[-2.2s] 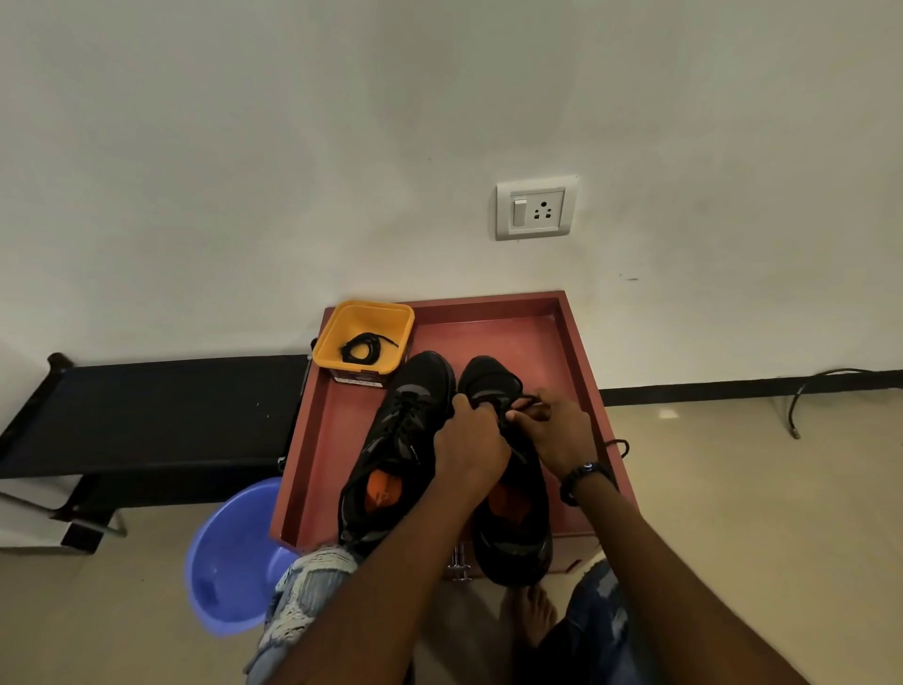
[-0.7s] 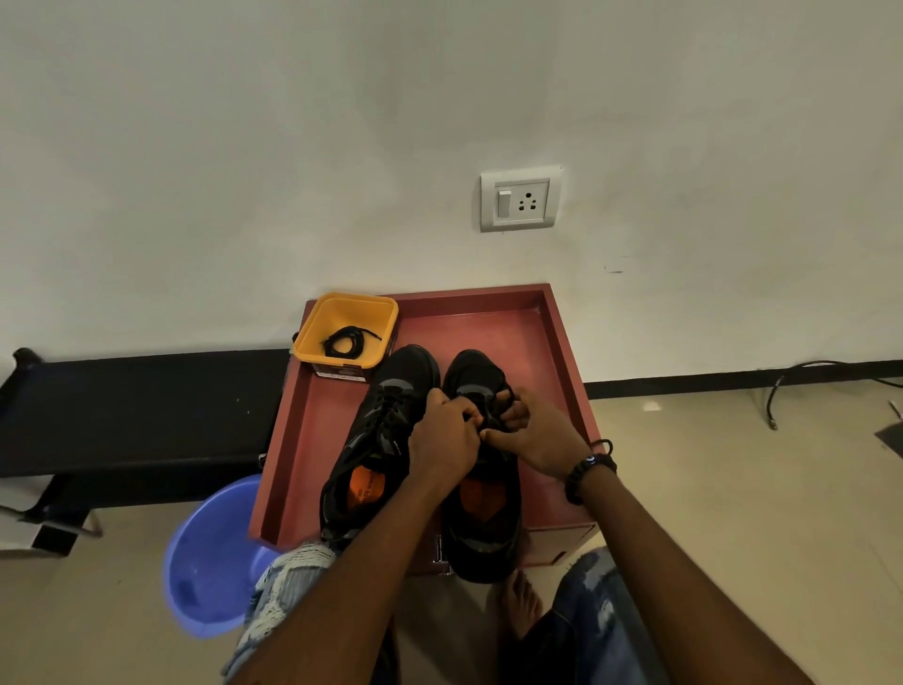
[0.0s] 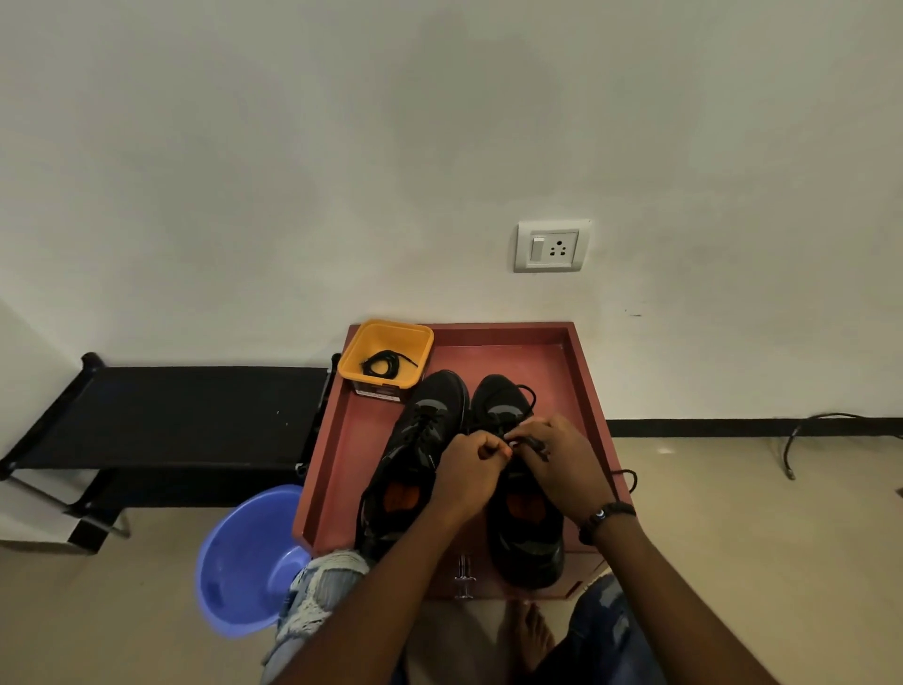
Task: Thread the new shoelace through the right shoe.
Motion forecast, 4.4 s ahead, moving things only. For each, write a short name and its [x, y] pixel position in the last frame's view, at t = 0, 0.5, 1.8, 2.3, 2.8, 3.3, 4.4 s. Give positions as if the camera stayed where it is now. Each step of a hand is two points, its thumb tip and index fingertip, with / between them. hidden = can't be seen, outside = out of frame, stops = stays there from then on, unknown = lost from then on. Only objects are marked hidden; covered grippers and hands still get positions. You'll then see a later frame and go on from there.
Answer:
left hand: [508, 447]/[509, 453] [522, 457]/[510, 448] [480, 455]/[491, 445] [480, 455]/[490, 441] [507, 464]/[498, 441] [507, 456]/[497, 431] [495, 436]/[492, 429]
right hand: [517, 445]/[505, 437] [501, 432]/[494, 433] [503, 442]/[498, 444] [505, 440]/[500, 445] [512, 444]/[503, 449] [511, 444]/[504, 449] [509, 433]/[507, 434]

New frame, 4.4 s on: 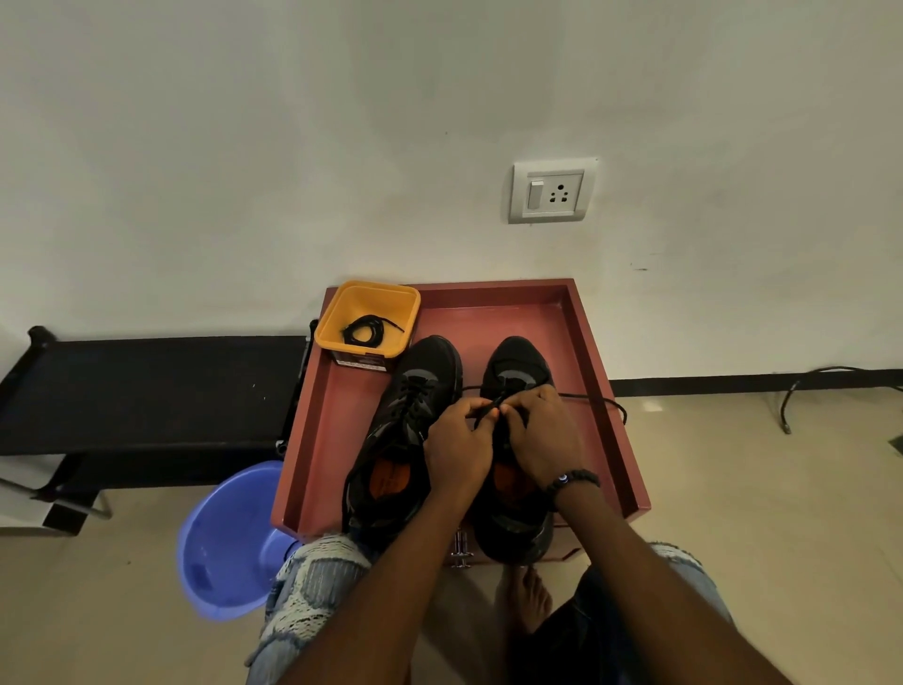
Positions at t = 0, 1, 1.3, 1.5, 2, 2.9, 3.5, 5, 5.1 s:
black shoelace: [502, 401] [505, 407] [503, 407] [496, 404] [479, 397] [496, 414] [486, 396] stops
left hand: [491, 408]/[487, 400] [490, 407]/[492, 407] [492, 412]/[493, 409] [470, 396]/[475, 394] [426, 363]/[437, 363] [486, 415]/[472, 442] [515, 419]/[479, 399] stops
right hand: [507, 404]/[505, 404] [517, 413]/[507, 405] [512, 411]/[507, 411] [506, 445]/[512, 409] [524, 445]/[534, 406] [524, 436]/[533, 425] [494, 376]/[493, 381] [491, 399]/[488, 389] [493, 397]/[499, 383]

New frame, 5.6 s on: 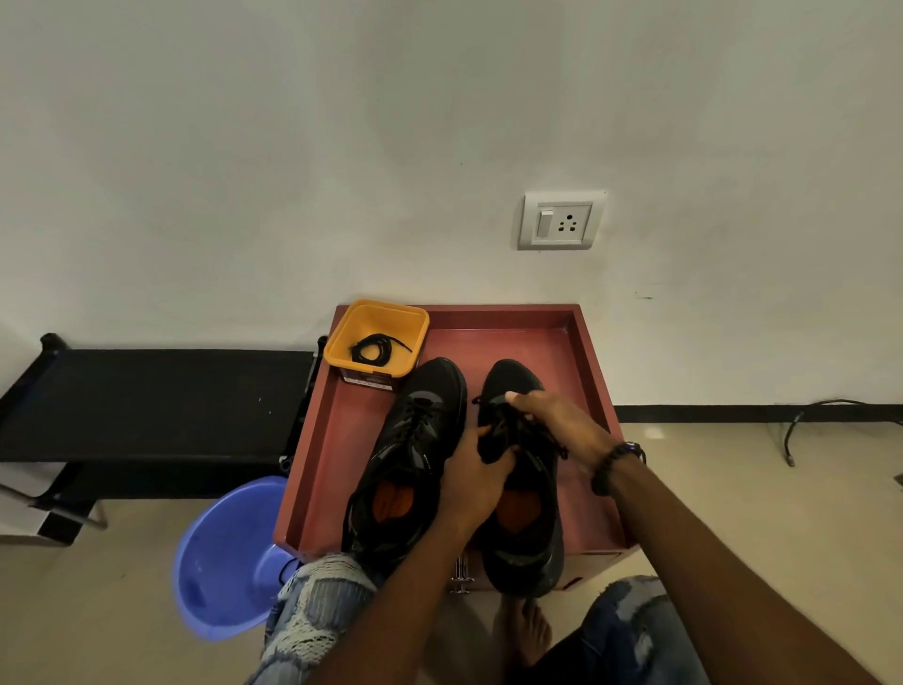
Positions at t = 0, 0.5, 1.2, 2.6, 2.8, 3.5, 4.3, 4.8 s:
black sneaker with orange insole: [518, 477] [520, 477] [522, 479] [525, 485] [522, 485] [530, 493] stops
black shoelace: [505, 405] [521, 399] [503, 415] [507, 433] [513, 423] [503, 427] [515, 383] [521, 377]
left hand: [517, 447]/[497, 428] [528, 447]/[507, 429] [532, 449]/[509, 435] [492, 441]/[491, 449] [499, 438]/[497, 445] [497, 435]/[500, 454] [511, 387]/[526, 397] [496, 428]/[508, 411]
right hand: [503, 396]/[509, 427] [524, 378]/[519, 400] [506, 418]/[508, 410] [523, 457]/[530, 441] [529, 409]/[538, 405] [500, 452]/[488, 430] [520, 389]/[518, 411] [526, 319]/[516, 345]

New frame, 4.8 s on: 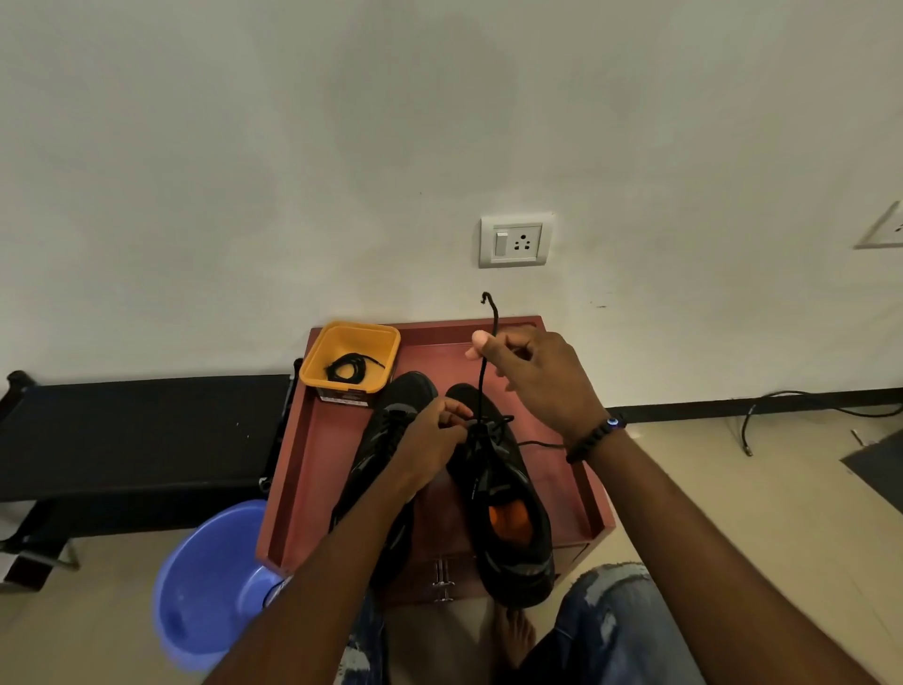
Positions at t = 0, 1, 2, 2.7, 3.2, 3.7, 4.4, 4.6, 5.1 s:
black shoelace: [481, 384] [511, 417] [509, 435] [507, 434] [502, 421] [499, 437] [495, 456] [490, 450] [497, 445]
left hand: [464, 434]/[474, 417] [469, 450]/[451, 419] [501, 460]/[495, 450] [499, 459]/[493, 446] [494, 455]/[492, 441] [483, 445]/[488, 439] [490, 488]/[494, 487] [481, 470]/[484, 474] [490, 466]/[478, 450]
right hand: [477, 332]/[471, 356] [500, 420]/[512, 425] [511, 449]/[506, 444] [507, 441]/[516, 439] [503, 423]/[498, 433] [500, 448]/[505, 440] [504, 468]/[515, 425] [506, 468]/[499, 431] [505, 452]/[502, 452]

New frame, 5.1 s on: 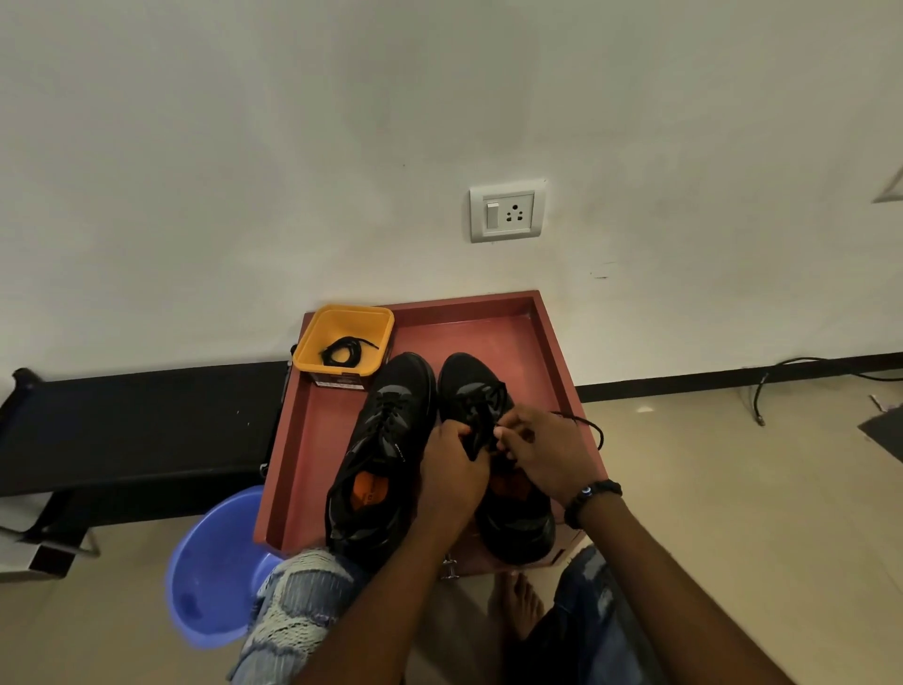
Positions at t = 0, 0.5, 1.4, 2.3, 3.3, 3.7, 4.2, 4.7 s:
black shoelace: [491, 422] [473, 418] [474, 427] [479, 426] [474, 426] [462, 423] [475, 428] [452, 447]
left hand: [485, 444]/[473, 429] [458, 440]/[462, 435] [455, 441]/[460, 429] [471, 442]/[471, 425] [463, 424]/[468, 426] [430, 422]/[438, 416] [465, 433]/[465, 445] [435, 448]/[423, 472]
right hand: [499, 429]/[497, 429] [475, 426]/[474, 427] [471, 433]/[464, 431] [483, 426]/[480, 426] [479, 435]/[480, 427] [499, 462]/[494, 418] [498, 452]/[503, 428] [508, 442]/[511, 437]

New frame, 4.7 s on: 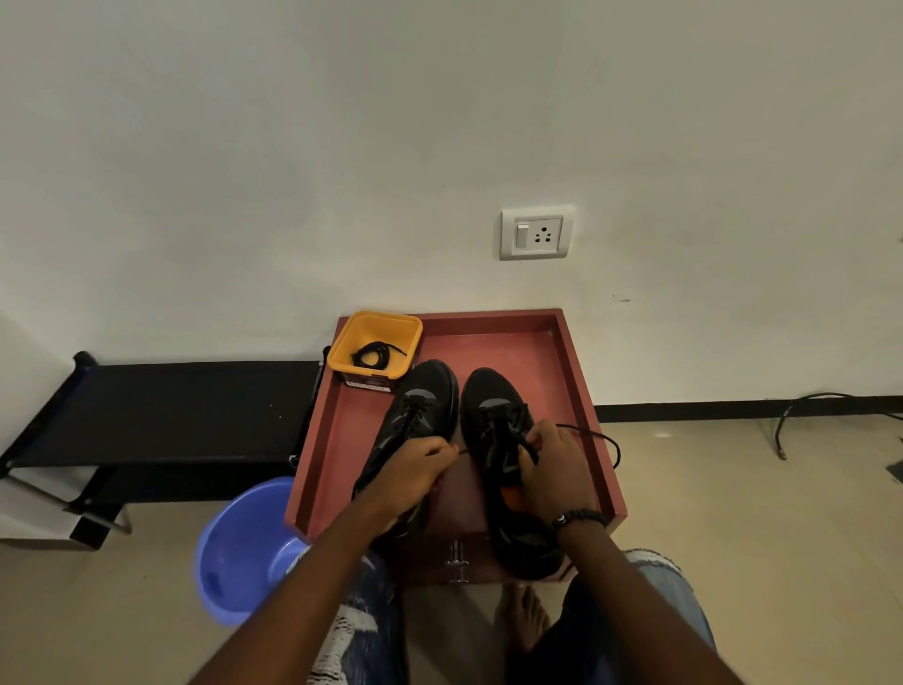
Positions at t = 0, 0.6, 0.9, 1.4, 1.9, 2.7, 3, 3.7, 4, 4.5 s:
black shoelace: [473, 448] [447, 423] [452, 386] [457, 447] [495, 434] [503, 427] [535, 420] [532, 438] [535, 436] [537, 432]
left hand: [457, 448]/[445, 469] [433, 413]/[453, 413] [444, 373]/[453, 385] [427, 402]/[448, 422] [462, 436]/[475, 421] [487, 430]/[490, 426] [496, 435]/[499, 419] [512, 457]/[511, 438] [513, 465]/[510, 454] [523, 456]/[511, 462]
right hand: [525, 449]/[528, 445] [525, 446]/[532, 428] [520, 462]/[522, 446] [525, 456]/[526, 442] [533, 447]/[518, 433] [506, 441]/[498, 407] [547, 412]/[548, 414] [536, 445]/[530, 435] stops

